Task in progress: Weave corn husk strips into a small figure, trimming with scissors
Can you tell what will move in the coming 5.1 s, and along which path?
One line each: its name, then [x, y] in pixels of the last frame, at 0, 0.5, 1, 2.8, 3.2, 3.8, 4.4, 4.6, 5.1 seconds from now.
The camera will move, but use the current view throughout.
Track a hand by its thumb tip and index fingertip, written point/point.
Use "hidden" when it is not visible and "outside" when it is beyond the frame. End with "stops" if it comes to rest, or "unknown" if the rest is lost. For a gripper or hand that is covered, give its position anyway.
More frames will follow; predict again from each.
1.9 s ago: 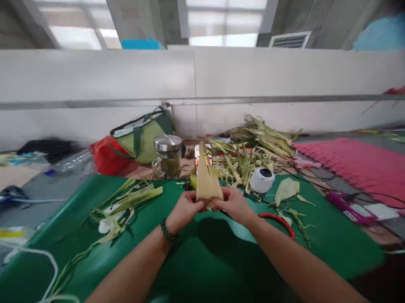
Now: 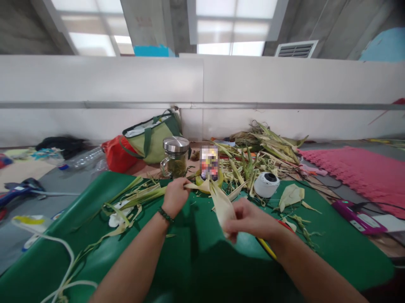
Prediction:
pale corn husk strips: [223, 208] [255, 182] [212, 193] [212, 197] [212, 198] [213, 188] stops
left hand: [189, 189]/[193, 189] [204, 194]/[204, 196] [219, 214]/[222, 215] [215, 202]/[218, 204] unknown
right hand: [225, 263]/[226, 265] [232, 234]/[228, 234] [215, 206]/[216, 211] [214, 211]/[220, 212] [214, 212]/[220, 213] [212, 203]/[215, 196] [214, 201]/[221, 204] [213, 202]/[214, 201] [214, 202]/[213, 205]

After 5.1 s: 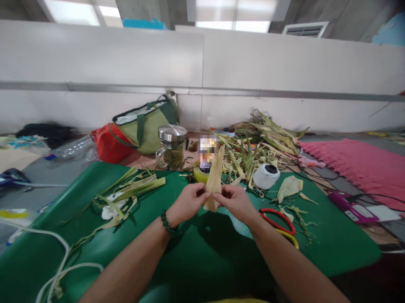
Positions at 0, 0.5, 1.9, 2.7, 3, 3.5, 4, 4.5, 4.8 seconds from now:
pale corn husk strips: [215, 180] [212, 182] [253, 173] [211, 189] [211, 188] [226, 193] [224, 213] [228, 224] [235, 207]
left hand: [214, 194]/[211, 198] [214, 197]/[213, 199] [200, 184]/[201, 182] [218, 198]/[217, 200] [219, 197]/[220, 198] [224, 205]/[217, 215] [240, 223]/[242, 220] [259, 210]/[244, 220] [256, 204]/[240, 212]
right hand: [212, 195]/[212, 197] [214, 195]/[214, 201] [249, 195]/[247, 202] [214, 199]/[219, 205] [212, 201]/[212, 202] [213, 195]/[217, 192] [221, 205]/[225, 208] [256, 192]/[257, 199] [273, 184]/[269, 190]

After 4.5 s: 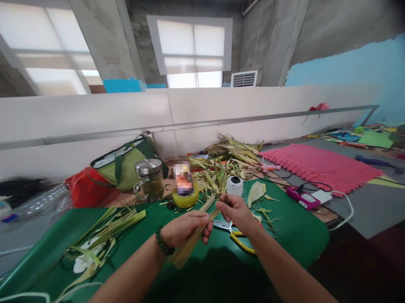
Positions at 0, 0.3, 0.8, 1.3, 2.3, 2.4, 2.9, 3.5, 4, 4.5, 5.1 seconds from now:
pale corn husk strips: [196, 236] [204, 220] [207, 230] [175, 215] [186, 221] [187, 222] [191, 222] [181, 228] [172, 231] [179, 230] [205, 220]
left hand: [215, 215]/[211, 229] [216, 212]/[208, 223] [211, 232]/[199, 241] [189, 192]/[184, 201] [194, 195]/[191, 199] [195, 195]/[192, 200] [200, 195]/[200, 200] [196, 198]/[190, 204] [199, 202]/[199, 211] [200, 202]/[194, 212] [200, 214]/[195, 221]
right hand: [214, 202]/[221, 209] [228, 193]/[230, 199] [226, 235]/[230, 237] [298, 187]/[297, 184] [246, 190]/[245, 190] [243, 190]/[240, 184] [209, 205]/[197, 203] [203, 206]/[197, 195] [201, 203]/[204, 207] [202, 199]/[207, 207] [202, 202]/[204, 208]

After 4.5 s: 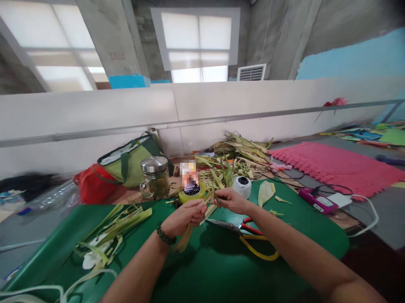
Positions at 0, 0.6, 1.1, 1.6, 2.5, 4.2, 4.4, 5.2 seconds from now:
pale corn husk strips: [187, 231] [213, 221] [182, 228] [165, 228] [197, 199] [181, 224] [182, 225] [183, 229]
left hand: [209, 203]/[202, 213] [207, 215]/[202, 222] [204, 200]/[201, 212] [205, 211]/[199, 216] [201, 195]/[200, 204] [195, 191]/[193, 200] unknown
right hand: [210, 199]/[215, 207] [210, 202]/[212, 209] [209, 203]/[213, 211] [207, 204]/[211, 210] [205, 203]/[211, 209] [204, 193]/[206, 198] [202, 201]/[207, 207] [208, 194]/[205, 193]

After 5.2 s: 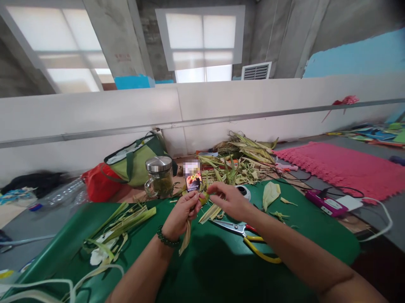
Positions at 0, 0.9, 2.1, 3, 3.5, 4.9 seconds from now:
pale corn husk strips: [188, 229] hidden [203, 226] [214, 241] [225, 244] [211, 247]
left hand: [203, 193]/[204, 199] [214, 219]/[204, 224] [210, 196]/[210, 196] [215, 204]/[213, 210] [213, 201]/[213, 208] [215, 215]/[211, 214]
right hand: [213, 194]/[210, 194] [207, 209]/[211, 215] [206, 201]/[204, 203] [212, 199]/[217, 213] [210, 197]/[217, 206] [212, 212]/[213, 214]

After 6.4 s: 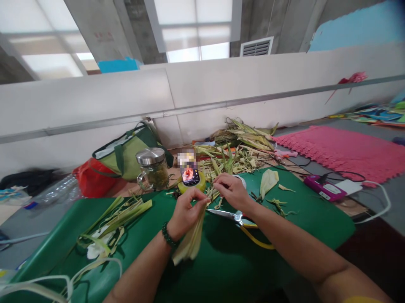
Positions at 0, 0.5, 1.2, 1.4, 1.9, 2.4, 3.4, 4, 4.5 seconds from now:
pale corn husk strips: [193, 233] [215, 242] [183, 249] [189, 251] [205, 212] [208, 212] hidden [193, 241] [193, 240]
left hand: [209, 198]/[206, 203] [208, 199]/[205, 204] [209, 196]/[202, 205] [208, 194]/[202, 203] [209, 196]/[205, 204] [210, 197]/[204, 206] [214, 210]/[214, 213] [207, 195]/[203, 201] [205, 195]/[203, 201]
right hand: [215, 185]/[216, 192] [214, 187]/[217, 193] [211, 187]/[212, 187] [204, 197]/[207, 212] [210, 216]/[214, 214] [213, 207]/[218, 208] [204, 199]/[208, 206] [201, 205]/[201, 201] [203, 200]/[206, 202]

